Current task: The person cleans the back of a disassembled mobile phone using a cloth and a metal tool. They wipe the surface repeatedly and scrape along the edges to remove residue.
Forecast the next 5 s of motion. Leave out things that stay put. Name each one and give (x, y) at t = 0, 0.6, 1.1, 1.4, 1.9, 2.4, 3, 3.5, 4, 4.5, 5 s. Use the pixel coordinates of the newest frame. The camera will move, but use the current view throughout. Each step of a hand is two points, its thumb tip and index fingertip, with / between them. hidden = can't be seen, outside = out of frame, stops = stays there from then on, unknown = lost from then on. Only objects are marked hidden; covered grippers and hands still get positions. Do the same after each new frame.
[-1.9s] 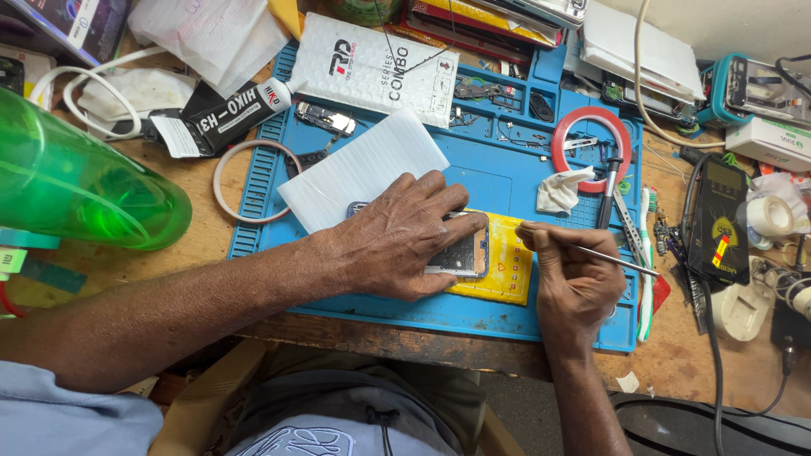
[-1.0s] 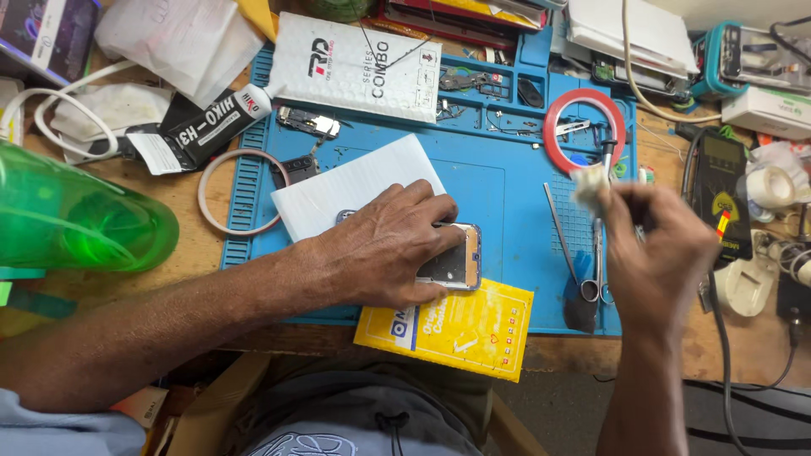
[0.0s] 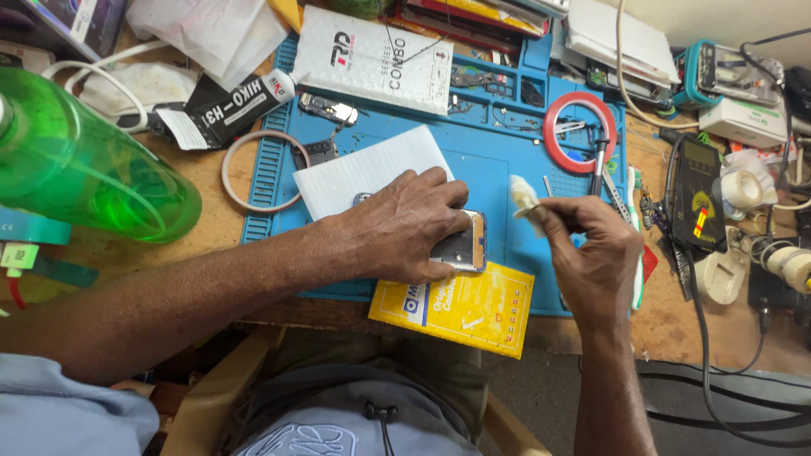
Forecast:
flat yellow packet: (452, 303) (452, 303) (452, 303) (460, 258) (456, 222) stops
small white cloth: (527, 201) (487, 237) (530, 269) (472, 299) (488, 256) (490, 264) (492, 264) (525, 248) (499, 225) (493, 229) (468, 211)
left hand: (445, 278)/(455, 233) (447, 278)/(454, 232) (449, 276)/(457, 234) (453, 276)/(471, 223) (453, 280)/(468, 231) (452, 278)/(473, 228) (453, 276)/(466, 229) (451, 281)/(464, 234) (449, 278)/(461, 232) (449, 279)/(460, 230) (453, 286)/(467, 239)
right hand: (532, 216)/(533, 204) (508, 262)/(498, 241) (548, 306)/(547, 288) (489, 323)/(487, 305) (505, 287)/(499, 253) (489, 292)/(491, 243) (470, 288)/(490, 243) (541, 258)/(540, 247) (494, 222)/(502, 218) (489, 217)/(500, 213) (477, 217)/(489, 211)

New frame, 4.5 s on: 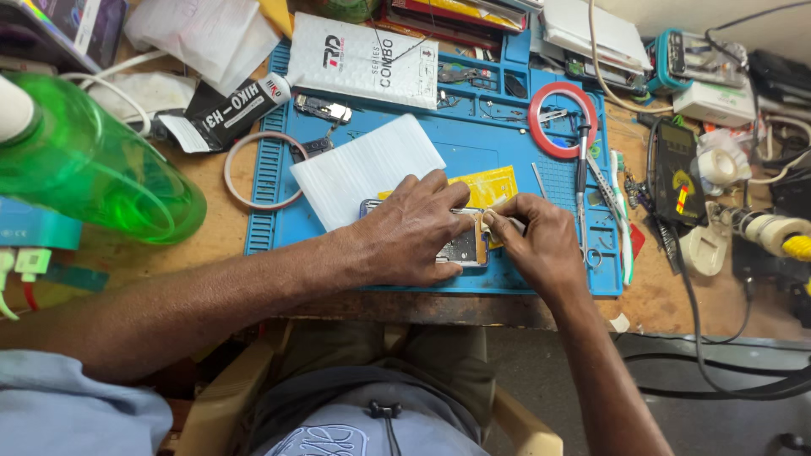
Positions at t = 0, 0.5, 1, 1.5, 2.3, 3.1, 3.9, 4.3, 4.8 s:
disassembled mobile phone: (424, 234) (425, 231) (426, 230) (429, 234) (431, 240) (432, 236) (433, 235) (432, 234) (472, 194)
small white cloth: (492, 217) (466, 200) (480, 199) (475, 192) (519, 218) (546, 233) (535, 227) (534, 227) (544, 231)
left hand: (452, 267)/(460, 219) (457, 273)/(468, 227) (454, 275)/(461, 230) (461, 276)/(470, 231) (454, 283)/(460, 219) (452, 275)/(482, 216) (454, 276)/(484, 217) (451, 272)/(471, 216) (479, 233)/(489, 147)
right hand: (487, 206)/(497, 202) (475, 207)/(486, 201) (476, 207)/(484, 200) (477, 201)/(488, 194) (520, 211)/(522, 201) (552, 241)/(563, 227) (543, 245)/(545, 231) (545, 250)/(540, 233) (530, 251)/(535, 229)

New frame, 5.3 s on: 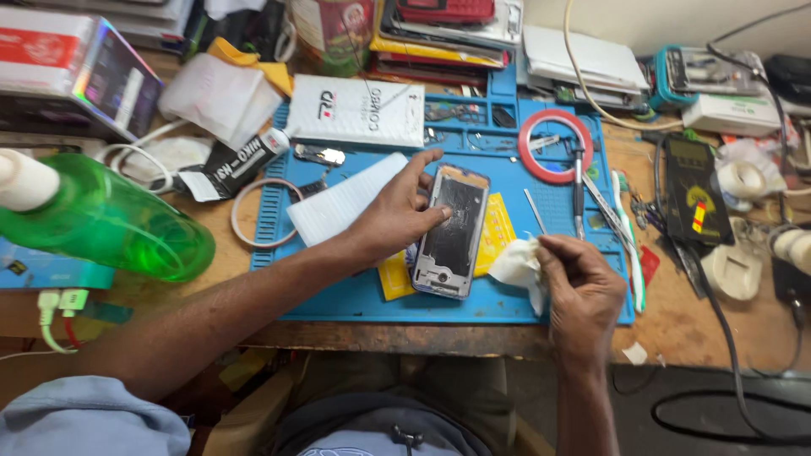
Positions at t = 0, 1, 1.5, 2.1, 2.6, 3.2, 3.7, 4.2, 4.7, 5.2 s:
disassembled mobile phone: (451, 232) (446, 245) (446, 244) (448, 241) (446, 245) (440, 240) (439, 256) (435, 254) (435, 255) (437, 261)
small white cloth: (520, 266) (477, 220) (480, 229) (480, 290) (476, 295) (498, 300) (476, 296) (462, 288) (462, 272) (454, 232)
left hand: (451, 213)/(445, 159) (448, 241)/(435, 186) (447, 240)/(436, 186) (446, 241)/(433, 185) (448, 238)/(434, 180) (441, 237)/(424, 180) (443, 271)/(446, 242) (439, 268)/(441, 247) (439, 270)/(445, 237) (442, 276)/(442, 192)
right hand: (540, 251)/(543, 237) (471, 221)/(492, 230) (475, 229)/(497, 235) (469, 272)/(491, 281) (467, 263)/(490, 282) (506, 282)/(507, 281) (478, 278)/(484, 276) (469, 268)/(479, 269) (468, 261)/(478, 262) (468, 230)/(477, 229)

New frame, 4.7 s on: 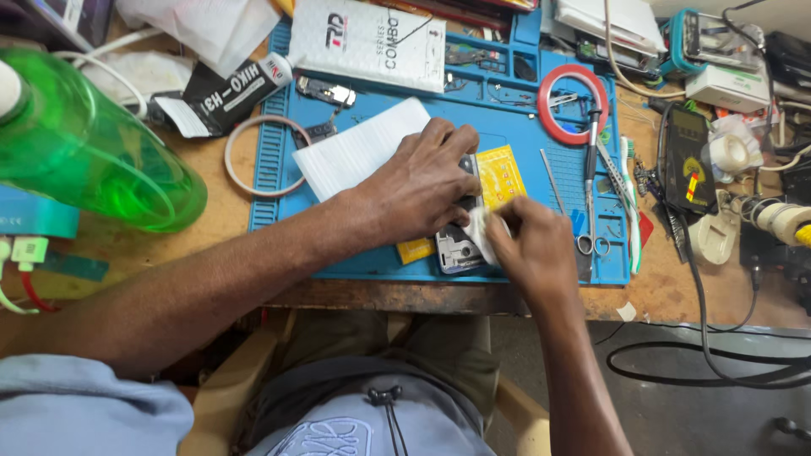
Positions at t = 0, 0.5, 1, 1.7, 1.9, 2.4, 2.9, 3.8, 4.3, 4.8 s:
disassembled mobile phone: (456, 212) (460, 219) (463, 220) (455, 217) (458, 217) (461, 220) (460, 208) (438, 208) stops
small white cloth: (480, 232) (472, 189) (476, 181) (483, 240) (471, 187) (500, 290) (576, 312) (494, 233) (491, 234) (498, 229)
left hand: (460, 228)/(469, 193) (464, 235)/(473, 143) (465, 236)/(475, 141) (463, 234)/(470, 137) (463, 237)/(470, 141) (469, 229)/(482, 144) (461, 260)/(467, 193) (459, 258)/(458, 198) (457, 255)/(457, 194) (457, 252)/(459, 193)
right hand: (490, 221)/(498, 222) (489, 187)/(496, 187) (486, 168)/(493, 169) (493, 220)/(500, 221) (480, 178)/(491, 177) (509, 275)/(511, 274) (581, 289)/(579, 284) (504, 215)/(509, 215) (501, 208)/(508, 207) (503, 201)/(511, 203)

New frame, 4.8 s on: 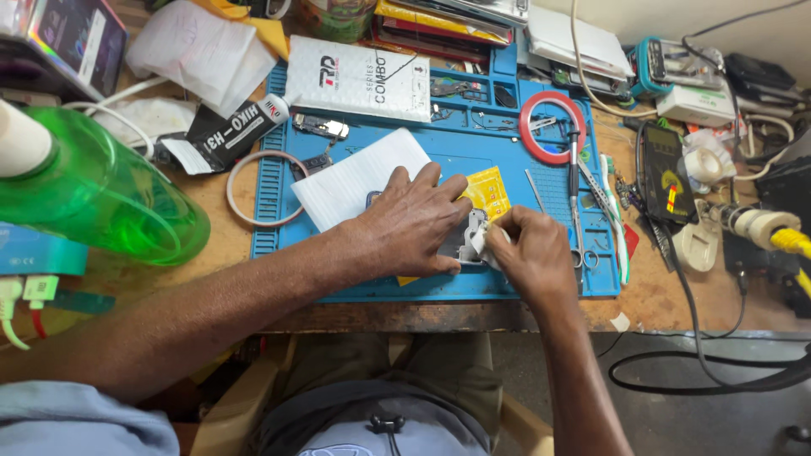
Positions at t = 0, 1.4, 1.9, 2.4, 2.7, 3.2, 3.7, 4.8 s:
small white cloth: (489, 246) (518, 234) (492, 254) (514, 249) (500, 263) (497, 250) (495, 241) (576, 174)
right hand: (492, 219)/(500, 221) (514, 221)/(514, 214) (496, 234)/(500, 235) (515, 250)/(516, 235) (506, 244)/(502, 236) (491, 223)/(493, 223) (489, 215)/(495, 210) (592, 152)/(598, 134)

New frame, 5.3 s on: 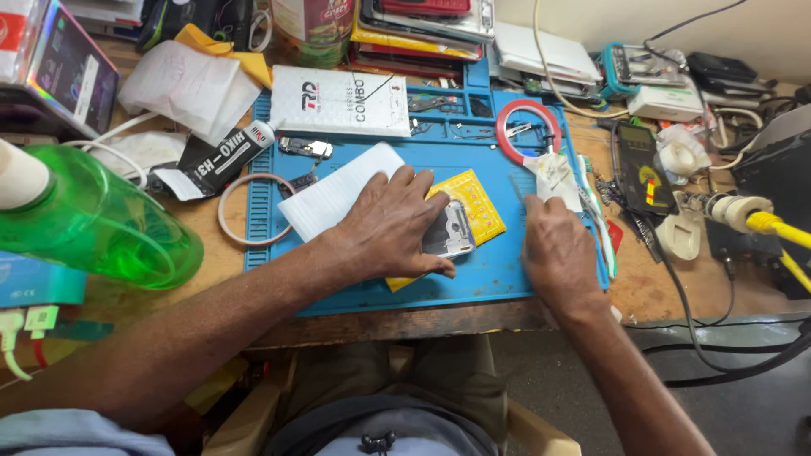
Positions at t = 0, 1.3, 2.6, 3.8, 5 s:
disassembled mobile phone: (417, 237) (404, 238) (399, 236) stops
thin metal scraping tool: (523, 205) (533, 269) (501, 262) (489, 263) (469, 248)
left hand: (449, 281)/(434, 206) (443, 276)/(438, 205) (435, 264)/(428, 216) (435, 266)/(440, 214) (434, 263)/(433, 223)
right hand: (533, 232)/(530, 207) (491, 247)/(496, 237) (470, 240)/(468, 225) (497, 290)/(493, 257) (478, 286)/(475, 259)

